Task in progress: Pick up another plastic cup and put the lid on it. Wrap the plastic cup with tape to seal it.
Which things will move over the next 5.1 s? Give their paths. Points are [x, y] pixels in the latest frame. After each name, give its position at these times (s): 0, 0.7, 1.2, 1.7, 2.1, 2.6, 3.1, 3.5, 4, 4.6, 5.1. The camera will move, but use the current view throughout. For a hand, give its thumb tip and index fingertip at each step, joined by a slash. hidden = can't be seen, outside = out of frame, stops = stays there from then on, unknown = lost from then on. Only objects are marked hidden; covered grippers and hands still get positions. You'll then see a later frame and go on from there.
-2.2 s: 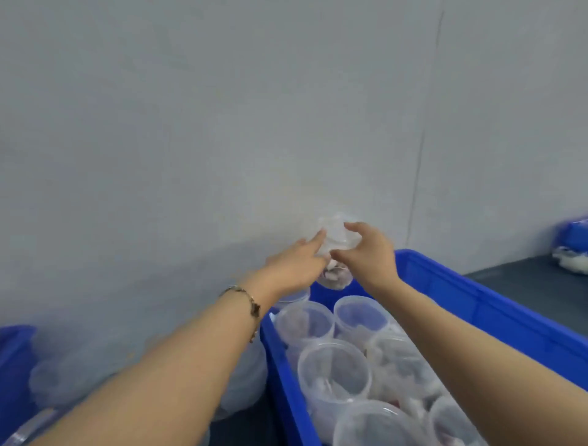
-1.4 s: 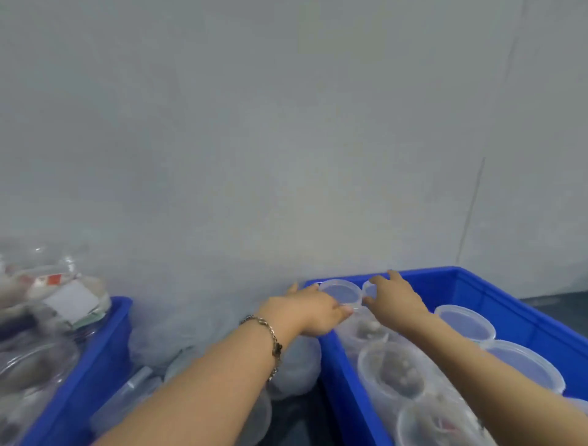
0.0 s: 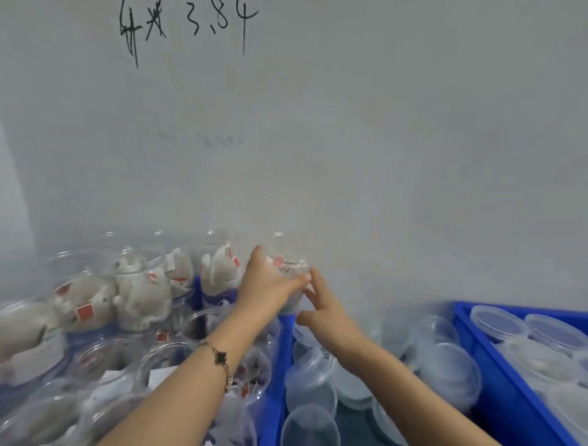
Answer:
clear plastic cup of tea bags: [288, 271] outside outside outside outside outside outside outside outside outside outside
translucent round plastic lid: [310, 429] [310, 429] [310, 429] [412, 445] outside outside outside outside outside outside outside
left hand: [312, 275]/[278, 256] outside outside outside outside outside outside outside outside outside outside
right hand: [302, 321]/[301, 266] outside outside outside outside outside outside outside outside outside outside

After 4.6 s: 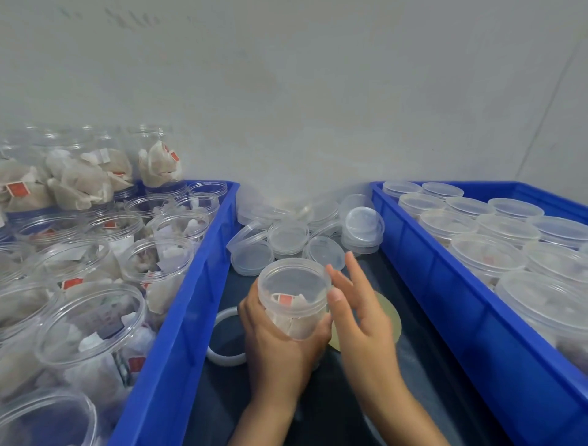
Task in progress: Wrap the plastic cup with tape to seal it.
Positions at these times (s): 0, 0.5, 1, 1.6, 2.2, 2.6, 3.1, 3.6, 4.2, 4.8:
clear plastic cup of tea bags: [295, 307] [294, 306] [294, 306] [294, 307] [306, 310] [308, 309] [271, 297] [293, 302] [305, 305] [305, 305]
translucent round plastic lid: [294, 284] [295, 283] [294, 283] [295, 285] [308, 289] [310, 289] [268, 275] [290, 279] [301, 273] [301, 273]
yellowish roll of clear tape: [366, 322] [366, 322] [366, 322] [366, 322] [366, 322] [358, 318] [352, 316] [370, 296] [369, 286] [366, 289]
left hand: [334, 323]/[271, 275] [335, 322]/[271, 274] [335, 319]/[271, 275] [333, 316]/[269, 271] [346, 330]/[288, 272] [339, 321]/[290, 275] [319, 300]/[244, 270] [333, 303]/[264, 267] [338, 295]/[325, 265] [349, 287]/[353, 291]
right hand: [327, 284]/[340, 252] [359, 281]/[356, 263] [353, 284]/[355, 260] [322, 294]/[324, 267] [295, 337]/[336, 247] [292, 335]/[332, 263] [324, 324]/[346, 282] [379, 280]/[380, 304] [391, 281]/[380, 303] [381, 288]/[369, 304]

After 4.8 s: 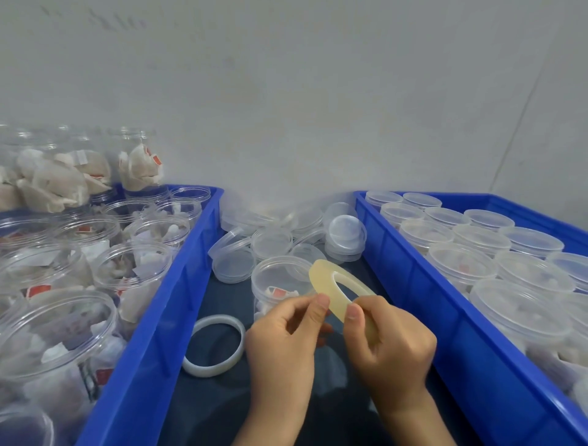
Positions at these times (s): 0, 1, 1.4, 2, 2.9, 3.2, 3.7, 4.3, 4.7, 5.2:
clear plastic cup of tea bags: [282, 296] [282, 296] [282, 296] [282, 296] [282, 296] [282, 296] [282, 296] [299, 342] [272, 332] [308, 352]
translucent round plastic lid: [283, 278] [283, 278] [283, 278] [283, 278] [283, 278] [283, 278] [283, 278] [300, 281] [270, 276] [311, 287]
yellowish roll of clear tape: [344, 296] [356, 323] [357, 317] [357, 320] [370, 305] [367, 305] [362, 307] [367, 301] [378, 289] [371, 289]
left hand: [328, 294]/[332, 298] [292, 300]/[304, 320] [279, 301]/[292, 317] [260, 299]/[271, 314] [259, 303]/[258, 316] [267, 299]/[252, 313] [243, 287]/[222, 282] [315, 330]/[280, 282] [303, 312]/[238, 261] [316, 343]/[282, 261]
right hand: [359, 295]/[349, 311] [351, 333]/[364, 322] [364, 319]/[371, 320] [367, 314]/[379, 339] [347, 322]/[379, 330] [343, 322]/[378, 335] [338, 327]/[373, 340] [373, 305]/[377, 325] [391, 284]/[391, 322] [396, 288]/[392, 325]

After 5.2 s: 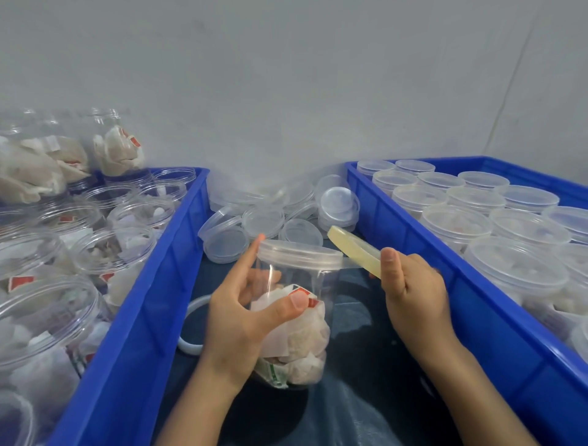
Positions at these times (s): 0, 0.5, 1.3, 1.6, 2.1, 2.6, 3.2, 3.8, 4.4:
clear plastic cup of tea bags: [295, 315] [315, 324] [250, 307] [256, 312] [318, 355] [316, 375] [339, 355] [318, 315] [311, 314]
translucent round plastic lid: [300, 255] [322, 260] [248, 258] [253, 256] [331, 298] [318, 341] [348, 324] [321, 271] [307, 268]
yellowish roll of clear tape: [363, 254] [352, 251] [376, 251] [361, 257] [340, 261] [330, 277] [351, 269] [357, 262] [353, 264]
left hand: [307, 309]/[269, 232] [324, 325]/[299, 253] [255, 261]/[203, 220] [236, 250]/[220, 221] [286, 259]/[288, 241] [230, 268]/[253, 283] [278, 282]/[304, 255] [318, 294]/[278, 244] [351, 326]/[293, 276]
right hand: [389, 250]/[387, 289] [374, 258]/[366, 295] [392, 250]/[395, 289] [375, 257]/[388, 296] [359, 262]/[371, 305] [350, 267]/[354, 312] [371, 258]/[375, 303] [378, 254]/[381, 300] [376, 254]/[372, 296]

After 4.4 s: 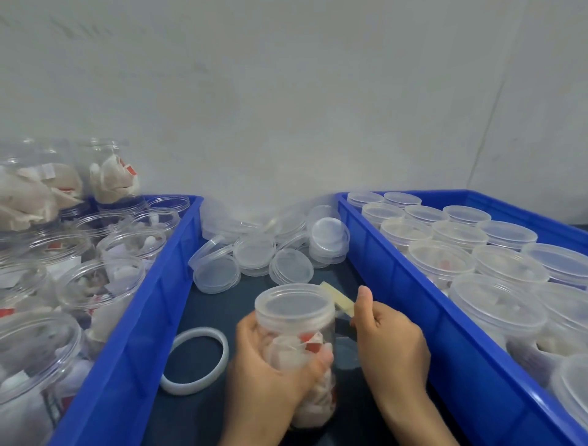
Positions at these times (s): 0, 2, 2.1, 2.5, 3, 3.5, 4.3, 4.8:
clear plastic cup of tea bags: [298, 357] hidden [340, 389] [317, 361] [290, 372] [322, 389] [265, 353] [267, 354]
translucent round plastic lid: [295, 306] hidden [347, 328] [319, 315] [291, 311] [331, 336] [262, 309] [265, 313]
yellowish roll of clear tape: [342, 301] hidden [320, 297] [343, 292] [342, 316] [320, 303] [318, 322] [336, 317]

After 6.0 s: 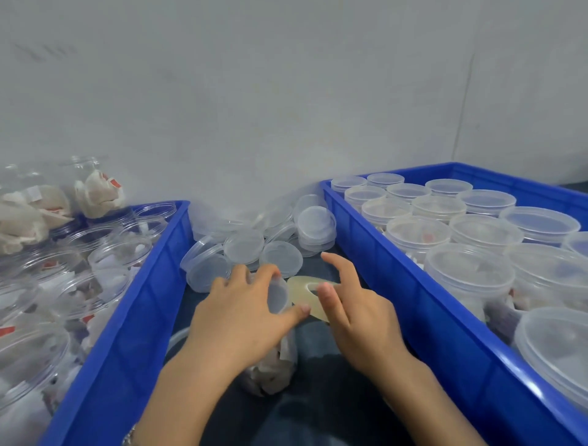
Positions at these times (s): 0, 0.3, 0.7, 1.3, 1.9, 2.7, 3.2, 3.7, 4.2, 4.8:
clear plastic cup of tea bags: [271, 345] [283, 356] [283, 360] [284, 361] [280, 356] [264, 318] [257, 323] [254, 328] [253, 327] [263, 335]
translucent round plastic lid: [274, 293] [285, 306] [287, 312] [287, 311] [285, 308] [270, 290] [255, 288] [251, 289] [248, 290] [260, 300]
yellowish roll of clear tape: [317, 298] [336, 289] [316, 274] [352, 293] [338, 293] [326, 273] [303, 260] [299, 252] [284, 233] [333, 296]
left hand: [312, 302]/[281, 266] [318, 321]/[308, 280] [321, 341]/[306, 272] [311, 320]/[306, 271] [317, 314]/[302, 269] [293, 284]/[270, 278] [278, 281]/[259, 276] [276, 282]/[260, 271] [290, 294]/[271, 278] [186, 276]/[150, 253]
right hand: [319, 287]/[316, 245] [332, 263]/[329, 263] [310, 280]/[321, 239] [304, 301]/[303, 257] [308, 312]/[306, 273] [290, 289]/[300, 251] [277, 270]/[290, 235] [271, 260]/[292, 231] [269, 232]/[276, 224] [290, 314]/[301, 303]

